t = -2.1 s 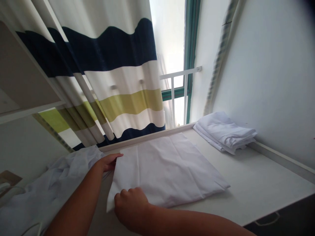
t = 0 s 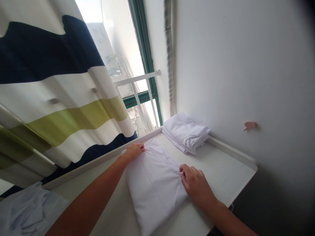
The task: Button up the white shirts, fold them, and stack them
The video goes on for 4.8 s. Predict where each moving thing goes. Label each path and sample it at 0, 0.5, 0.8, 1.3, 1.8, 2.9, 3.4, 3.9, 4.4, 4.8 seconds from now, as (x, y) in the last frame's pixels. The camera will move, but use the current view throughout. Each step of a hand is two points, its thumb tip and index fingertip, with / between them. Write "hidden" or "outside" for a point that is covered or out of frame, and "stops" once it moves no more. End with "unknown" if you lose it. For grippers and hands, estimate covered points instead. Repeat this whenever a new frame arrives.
white shirt: (155, 186) (155, 184) (156, 183) (156, 184) (151, 203) (163, 230) (162, 196) (158, 190) (158, 188) (155, 190)
left hand: (145, 150)/(144, 150) (157, 157)/(160, 152) (159, 159)/(164, 151) (151, 183)/(158, 173) (122, 218)/(140, 213) outside (132, 192)/(136, 191) (134, 176)/(131, 194) (131, 172)/(127, 174) (144, 185)/(144, 170)
right hand: (184, 174)/(182, 175) (181, 181)/(174, 171) (180, 194)/(172, 173) (181, 206)/(169, 179) outside outside (179, 189)/(176, 185) (167, 168)/(167, 172) (169, 158)/(170, 151) (157, 188)/(157, 167)

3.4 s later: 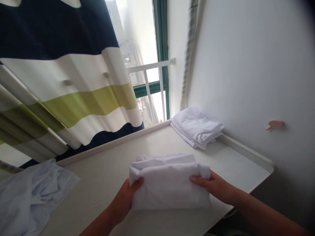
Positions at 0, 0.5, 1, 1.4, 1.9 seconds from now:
white shirt: (170, 184) (165, 178) (164, 176) (161, 177) (161, 177)
left hand: (142, 176)/(145, 176) (143, 162)/(139, 178) (139, 158)/(135, 160) (152, 171)/(151, 158) (151, 170)/(147, 158)
right hand: (191, 178)/(185, 175) (176, 158)/(176, 162) (178, 149)/(180, 143) (165, 176)/(165, 157) (168, 175)/(165, 157)

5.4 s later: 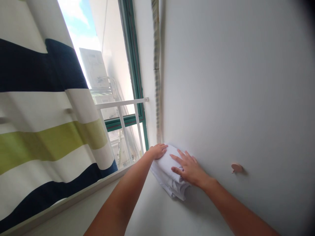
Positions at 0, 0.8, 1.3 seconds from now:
left hand: (167, 154)/(167, 148) (165, 149)/(165, 145) (148, 162)/(154, 156)
right hand: (173, 168)/(173, 156) (174, 171)/(174, 158) (183, 207)/(178, 186)

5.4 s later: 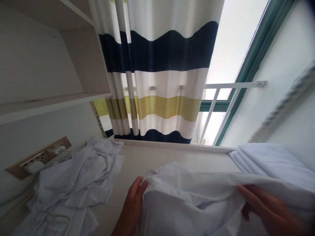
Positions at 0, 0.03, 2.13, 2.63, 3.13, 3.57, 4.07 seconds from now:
white shirt: (194, 203) (190, 204) (166, 200) (167, 196) (169, 195) (176, 205) (201, 212)
right hand: (238, 188)/(236, 199) (231, 187)/(230, 197) (232, 225)/(230, 204) (222, 200)/(215, 191) (232, 212)/(230, 198) (233, 212)/(230, 200) (227, 199)/(228, 182)

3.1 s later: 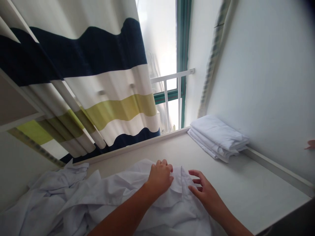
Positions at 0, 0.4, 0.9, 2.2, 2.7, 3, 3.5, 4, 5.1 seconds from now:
white shirt: (140, 200) (148, 205) (163, 203) hidden (150, 182) (155, 190) (155, 193) (148, 184) (154, 190)
left hand: (176, 176)/(173, 173) (185, 181)/(176, 178) (170, 146)/(169, 152) unknown
right hand: (189, 185)/(189, 173) (189, 184)/(187, 175) (181, 178)/(182, 162) unknown

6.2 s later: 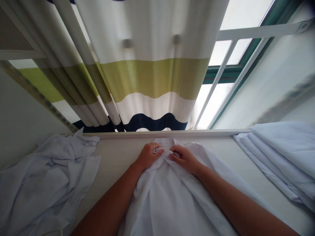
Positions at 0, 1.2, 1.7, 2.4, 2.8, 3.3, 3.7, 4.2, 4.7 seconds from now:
white shirt: (175, 197) (179, 194) (177, 195) (176, 196) (177, 198) (177, 199) (177, 203) (177, 205) (178, 201)
left hand: (164, 151)/(163, 153) (168, 151)/(168, 152) (167, 151)/(169, 152) (167, 151)/(168, 151) (168, 152)/(168, 151) (169, 151)/(169, 151) (167, 150)/(167, 150) (167, 147)/(164, 152) (170, 150)/(170, 153)

